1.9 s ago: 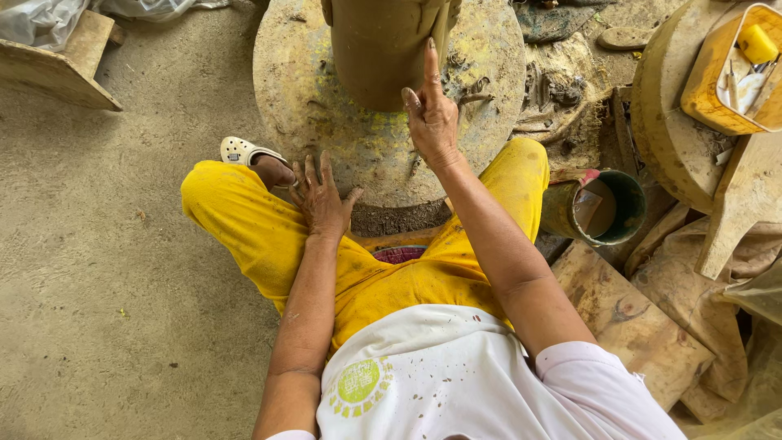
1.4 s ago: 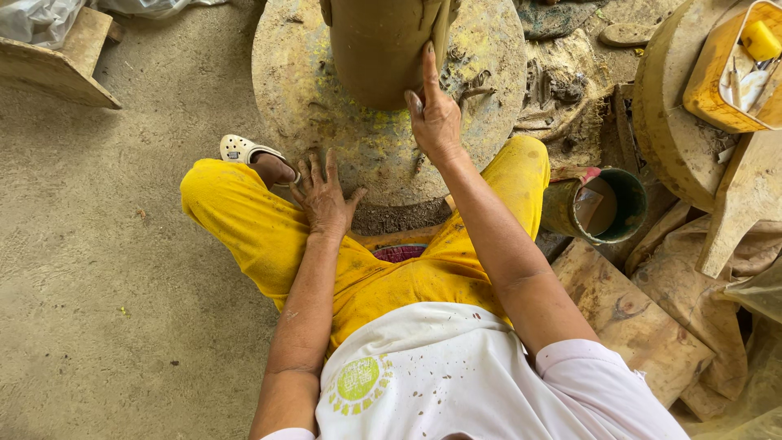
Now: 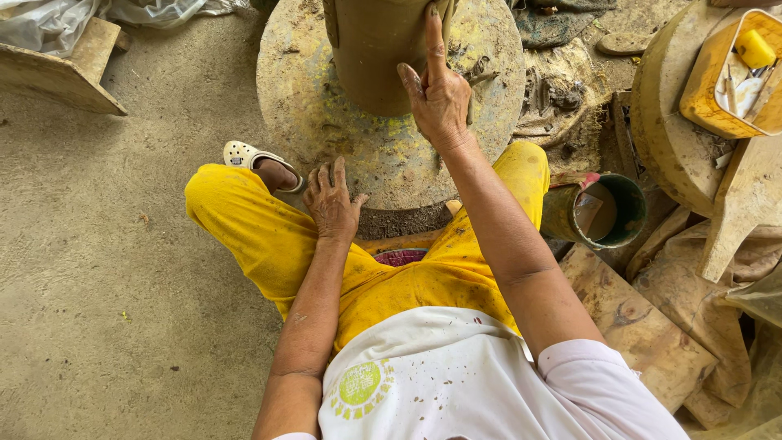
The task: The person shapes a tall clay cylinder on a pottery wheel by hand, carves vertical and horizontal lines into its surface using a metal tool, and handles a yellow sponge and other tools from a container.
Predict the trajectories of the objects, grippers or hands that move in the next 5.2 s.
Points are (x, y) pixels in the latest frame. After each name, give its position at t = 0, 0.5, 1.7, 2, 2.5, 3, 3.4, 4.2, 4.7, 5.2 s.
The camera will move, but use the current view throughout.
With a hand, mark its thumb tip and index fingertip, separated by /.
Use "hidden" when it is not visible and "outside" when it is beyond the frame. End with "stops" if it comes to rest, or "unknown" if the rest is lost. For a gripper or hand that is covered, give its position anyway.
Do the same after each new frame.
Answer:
left hand: (366, 199)/(340, 158) (366, 199)/(339, 158) (374, 213)/(346, 153) (365, 212)/(334, 151) (364, 206)/(330, 149) (361, 207)/(323, 150) (361, 206)/(323, 148) (342, 202)/(308, 133) (333, 200)/(305, 131) (330, 200)/(304, 131)
right hand: (402, 68)/(440, 22) (394, 87)/(435, 40) (583, 229)/(580, 206) (583, 224)/(589, 224) (510, 87)/(495, 71) (469, 37)/(427, 22) (463, 42)/(424, 31) (413, 46)/outside (417, 40)/outside (428, 36)/outside

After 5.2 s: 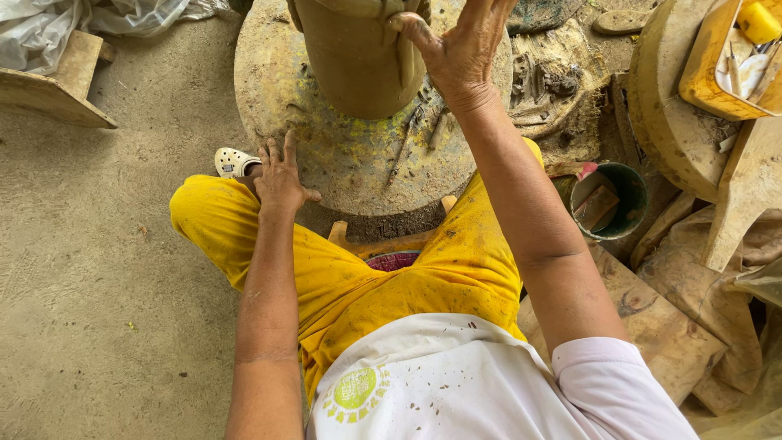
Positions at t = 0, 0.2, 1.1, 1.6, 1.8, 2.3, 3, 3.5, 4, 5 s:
left hand: (320, 199)/(289, 131) (320, 200)/(288, 129) (322, 200)/(289, 131) (324, 200)/(290, 131) (323, 200)/(290, 131) (326, 199)/(290, 132) (333, 200)/(294, 136) (334, 201)/(296, 138) (337, 201)/(299, 139) (342, 202)/(302, 143)
right hand: (401, 26)/outside (403, 32)/outside (384, 43)/outside (395, 53)/outside (411, 65)/(423, 50) (390, 88)/(398, 59) (407, 38)/(417, 27) (397, 74)/(429, 43) (383, 97)/(406, 59) (403, 54)/outside

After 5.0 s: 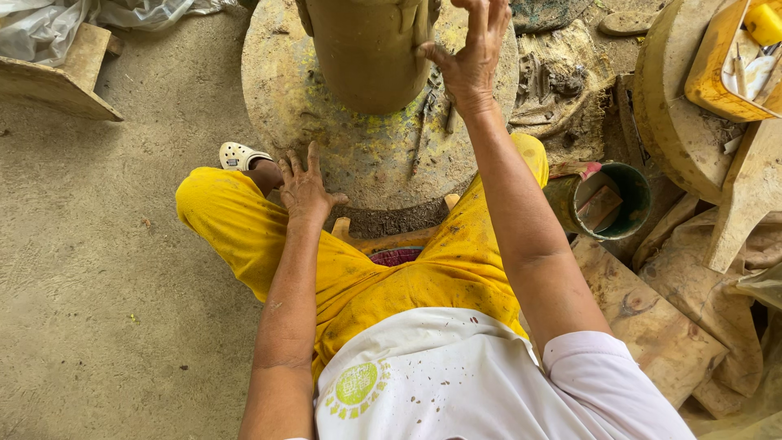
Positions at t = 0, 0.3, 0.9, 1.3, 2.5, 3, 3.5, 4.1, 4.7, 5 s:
right hand: (413, 53)/outside (419, 36)/outside (421, 24)/outside (424, 18)/outside (411, 58)/outside (416, 44)/outside (412, 66)/(455, 22) (412, 80)/(453, 28) (426, 77)/(433, 71) (374, 60)/(416, 6)

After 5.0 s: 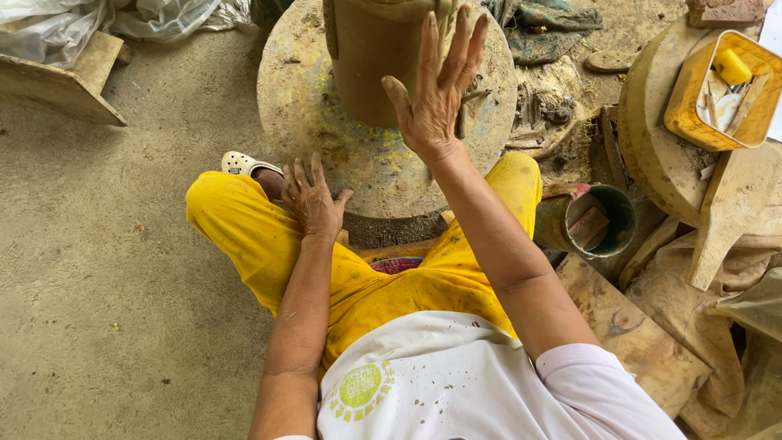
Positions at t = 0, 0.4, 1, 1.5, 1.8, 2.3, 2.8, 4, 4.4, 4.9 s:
bunch of clay strips: (466, 110) (466, 110) (466, 110) (466, 110) (466, 110) (466, 110) (466, 110) (491, 98) (475, 109) (425, 137)
left hand: (350, 195)/(313, 154) (350, 191)/(312, 159) (349, 188)/(313, 159) (351, 183)/(317, 160) (341, 184)/(328, 166) (396, 187)/(391, 166) (424, 185)/(422, 159) (412, 187)/(397, 163) (424, 170)/(417, 147) (384, 168)/(406, 159)
right hand: (394, 73)/(437, 27) (363, 70)/(408, 20) (406, 83)/(435, 51) (421, 107)/(426, 106) (509, 122)/(515, 110) (580, 176)/(587, 173) (592, 195)/(599, 190) (469, 120)/(460, 103) (441, 149)/(436, 133) (466, 103)/(451, 75)

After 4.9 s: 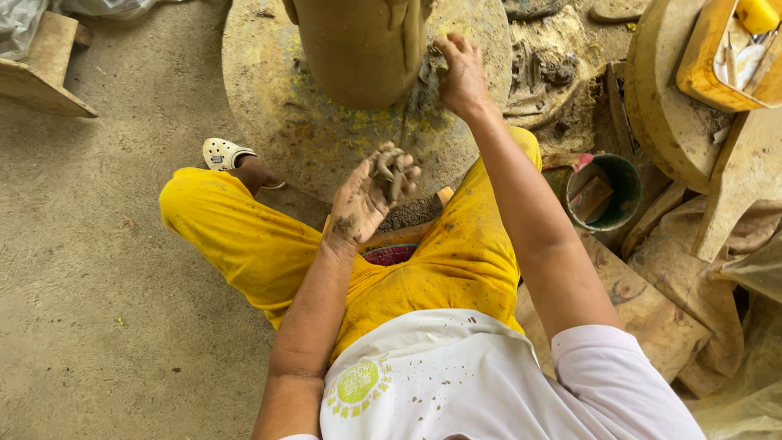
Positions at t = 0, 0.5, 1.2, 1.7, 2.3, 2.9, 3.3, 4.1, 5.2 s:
bunch of clay strips: (390, 174) (378, 194) (412, 221) (411, 216) (408, 216) (416, 220) (421, 224) (486, 197) (509, 206)
left hand: (366, 162)/(391, 149) (378, 188)/(400, 165) (395, 196)/(407, 183) (398, 197)/(393, 187) (376, 187)/(371, 186) (415, 212)/(413, 195) (418, 214)/(416, 205) (403, 150)/(415, 129) (410, 187)/(399, 150)
right hand: (455, 77)/(437, 46) (440, 107)/(435, 105) (428, 197)/(422, 178) (430, 199)/(423, 190) (433, 196)/(429, 191) (432, 200)/(432, 196) (433, 208)/(429, 200) (494, 180)/(491, 175) (507, 176)/(504, 167)

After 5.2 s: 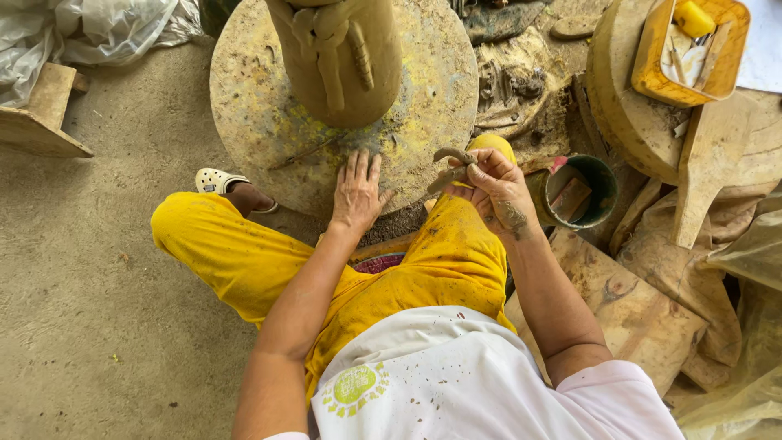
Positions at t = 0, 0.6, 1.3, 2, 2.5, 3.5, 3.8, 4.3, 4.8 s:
tall clay cylinder: (336, 59) (336, 59) (336, 59) (336, 59) (336, 59) (321, 54) (318, 51) (328, 44) (328, 44)
thin metal carving tool: (305, 152) (305, 152) (305, 152) (305, 152) (305, 152) (305, 152) (305, 152) (330, 219) (355, 233)
bunch of clay strips: (451, 167) (406, 204) hidden hidden hidden hidden hidden hidden hidden
left hand: (392, 189)/(378, 154) (398, 215)/(397, 185) (377, 214)/(361, 181) (282, 145)/(273, 115) (270, 119)/(274, 110) (334, 202)/(296, 174) (346, 204)/(309, 175) (353, 211)/(332, 202) (376, 219)/(360, 189)
right hand: (474, 164)/(471, 156) (410, 208)/(405, 184) (508, 105)/(512, 86) (421, 169)/(420, 137) (426, 169)/(437, 139) (367, 36)/outside (366, 40)/outside (391, 94)/(383, 83) (411, 187)/(408, 184)

